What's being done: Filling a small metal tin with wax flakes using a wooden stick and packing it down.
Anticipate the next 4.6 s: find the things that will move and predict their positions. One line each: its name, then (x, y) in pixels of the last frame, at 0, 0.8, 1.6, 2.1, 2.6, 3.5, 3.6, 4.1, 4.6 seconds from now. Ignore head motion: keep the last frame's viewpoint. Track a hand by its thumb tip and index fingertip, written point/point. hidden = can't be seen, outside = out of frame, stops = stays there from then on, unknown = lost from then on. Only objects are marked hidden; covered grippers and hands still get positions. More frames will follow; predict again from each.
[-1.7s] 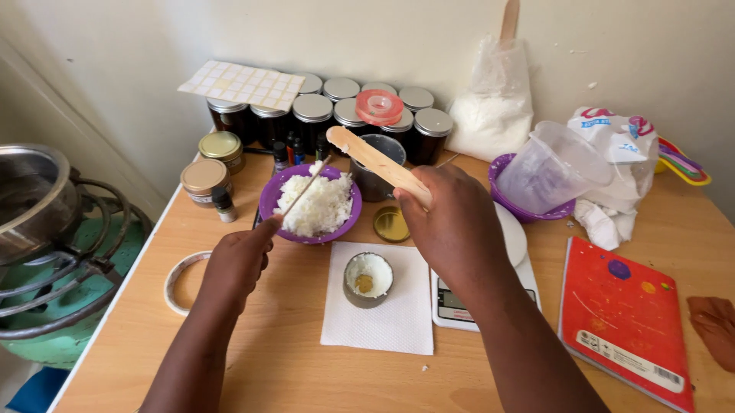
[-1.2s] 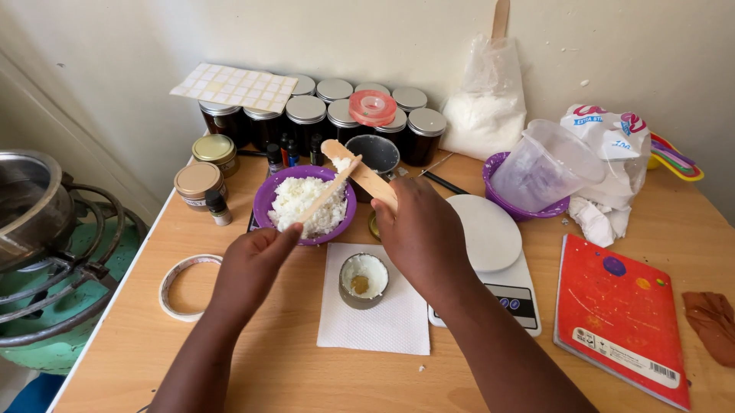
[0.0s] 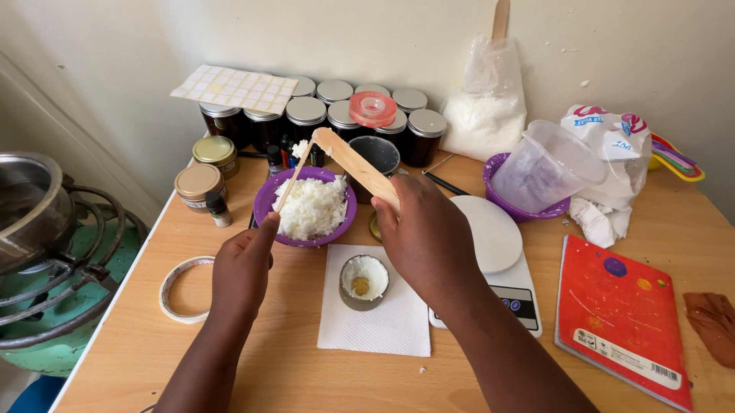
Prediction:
wooden stick with wax residue: (293, 179) (297, 203) (246, 188) (282, 188) (266, 195) (383, 158) stops
wide wooden stick: (362, 171) (358, 160) (351, 192) (336, 172) (365, 151) (452, 140) (424, 164) (472, 220) (413, 191)
left hand: (277, 215)/(269, 263) (292, 226)/(280, 253) (249, 219)/(231, 243) (306, 229)/(310, 227) (305, 232)/(308, 226) (365, 323)/(343, 271) (368, 318)/(349, 258) (383, 314)/(355, 268) (376, 317)/(364, 258)
right hand: (381, 201)/(393, 190) (379, 194)/(387, 191) (379, 207)/(369, 215) (327, 226)/(336, 221) (342, 222)/(353, 210) (451, 183)/(446, 180) (443, 201)/(444, 194) (486, 191)/(481, 193) (442, 149)/(414, 156)

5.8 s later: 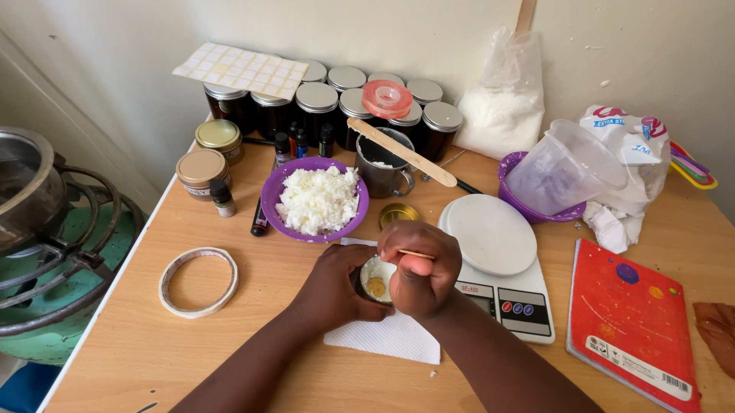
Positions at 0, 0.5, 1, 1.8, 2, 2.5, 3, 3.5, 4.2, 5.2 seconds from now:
wide wooden stick: (411, 255) (405, 247) (403, 242) (400, 236) (402, 231) (412, 231) (426, 228) (415, 240) (423, 232) (416, 241)
left hand: (389, 313)/(386, 260) (386, 314)/(384, 260) (384, 313)/(382, 259) (385, 312)/(382, 256) (387, 312)/(383, 256) (377, 313)/(374, 256) (377, 316)/(376, 247) (380, 313)/(381, 257) stops
right hand: (421, 264)/(384, 258) (434, 240)/(399, 247) (437, 219)/(401, 236) (435, 195)/(402, 219) (443, 187)/(409, 211) (463, 188)/(420, 212) (491, 182)/(440, 206) (466, 214)/(418, 234) (492, 194)/(439, 216) (473, 219)/(424, 235)

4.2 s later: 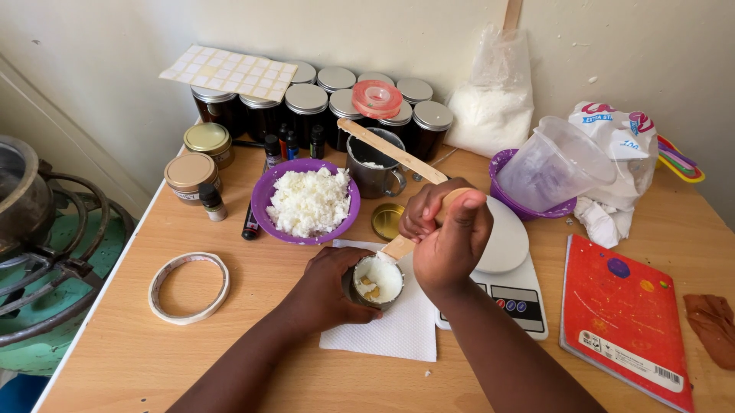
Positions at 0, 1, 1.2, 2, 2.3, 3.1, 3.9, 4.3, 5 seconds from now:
wide wooden stick: (413, 233) (406, 242) (403, 242) (400, 240) (400, 238) (400, 235) (401, 231) (386, 248) (421, 226)
right hand: (480, 194)/(429, 216) (462, 219)/(414, 235) (454, 219)/(411, 234) (446, 210)/(407, 228) (449, 205)/(409, 226) (449, 196)/(411, 218) (446, 187)/(410, 209) (421, 208)/(386, 233) (483, 175)/(433, 199)

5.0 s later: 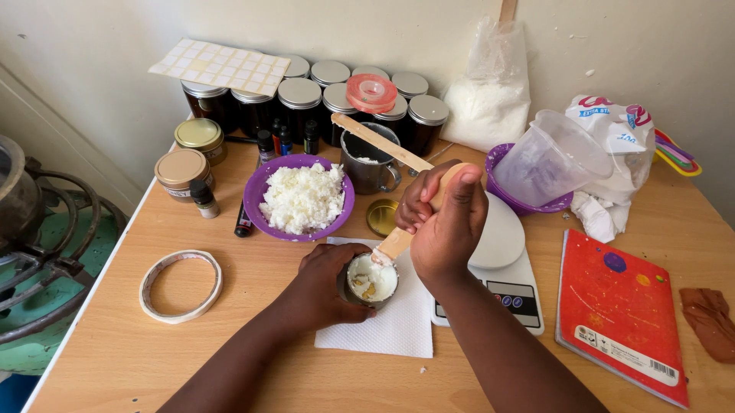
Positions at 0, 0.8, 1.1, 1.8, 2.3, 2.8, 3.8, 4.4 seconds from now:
wide wooden stick: (413, 223) (396, 239) (395, 240) stops
right hand: (476, 170)/(426, 195) (435, 210)/(395, 230) (428, 214)/(393, 235) (419, 210)/(389, 233) (426, 200)/(394, 223) (429, 195)/(396, 219) stops

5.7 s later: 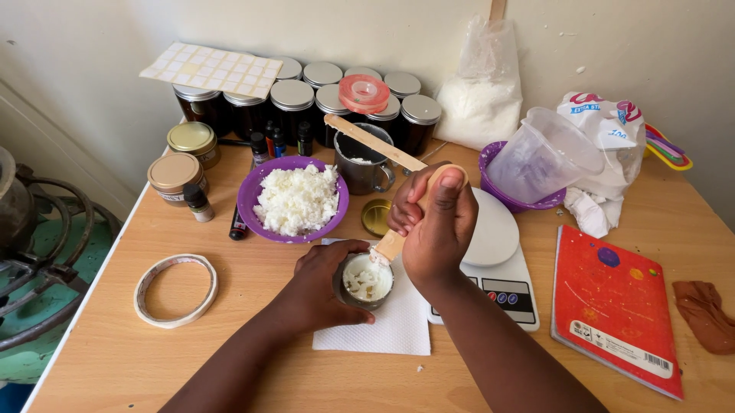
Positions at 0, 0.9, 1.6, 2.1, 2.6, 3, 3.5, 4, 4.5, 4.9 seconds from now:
wide wooden stick: (405, 225) (391, 236) (382, 239) (390, 232) (393, 227) (395, 225) (400, 222) (396, 233) (383, 238) (402, 225)
right hand: (455, 174)/(415, 198) (422, 196)/(392, 221) (407, 200)/(382, 227) (419, 191)/(392, 216) (427, 184)/(398, 208) (429, 181)/(400, 205) (447, 161)/(415, 189) (438, 192)/(398, 215) (416, 195)/(388, 222) (447, 167)/(416, 196)

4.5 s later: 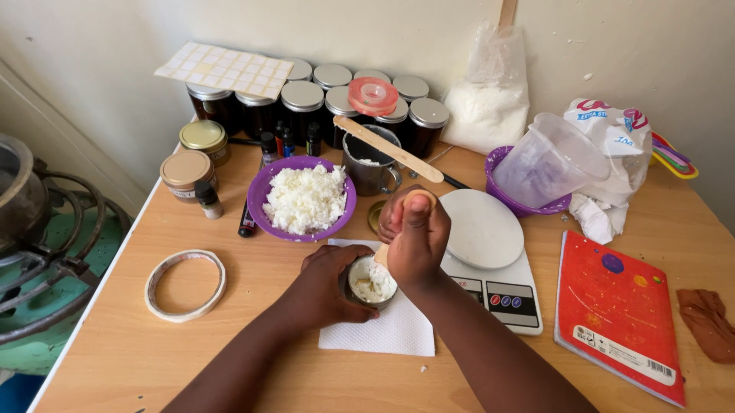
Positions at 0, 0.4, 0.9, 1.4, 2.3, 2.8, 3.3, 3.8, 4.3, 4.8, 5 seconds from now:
wide wooden stick: (392, 239) (409, 226) (387, 248) (381, 247) (408, 227) (374, 266) (376, 247) (384, 238) (409, 227) (394, 239) (385, 245)
left hand: (371, 316)/(370, 256) (367, 319)/(374, 243) (374, 317)/(373, 256) (374, 316)/(375, 253) (376, 327)/(371, 235) (367, 315)/(371, 266) (372, 318)/(375, 260) (372, 319)/(375, 254) (370, 318)/(375, 244) (374, 320)/(373, 254) (377, 319)/(376, 256)
right hand: (425, 197)/(396, 223) (456, 171)/(424, 198) (413, 229)/(384, 247) (395, 231)/(377, 247) (459, 177)/(422, 201) (377, 260)/(364, 269) (378, 238)/(368, 255) (405, 194)/(383, 224) (459, 170)/(422, 196) (426, 210)/(393, 232) (393, 229)/(376, 250)

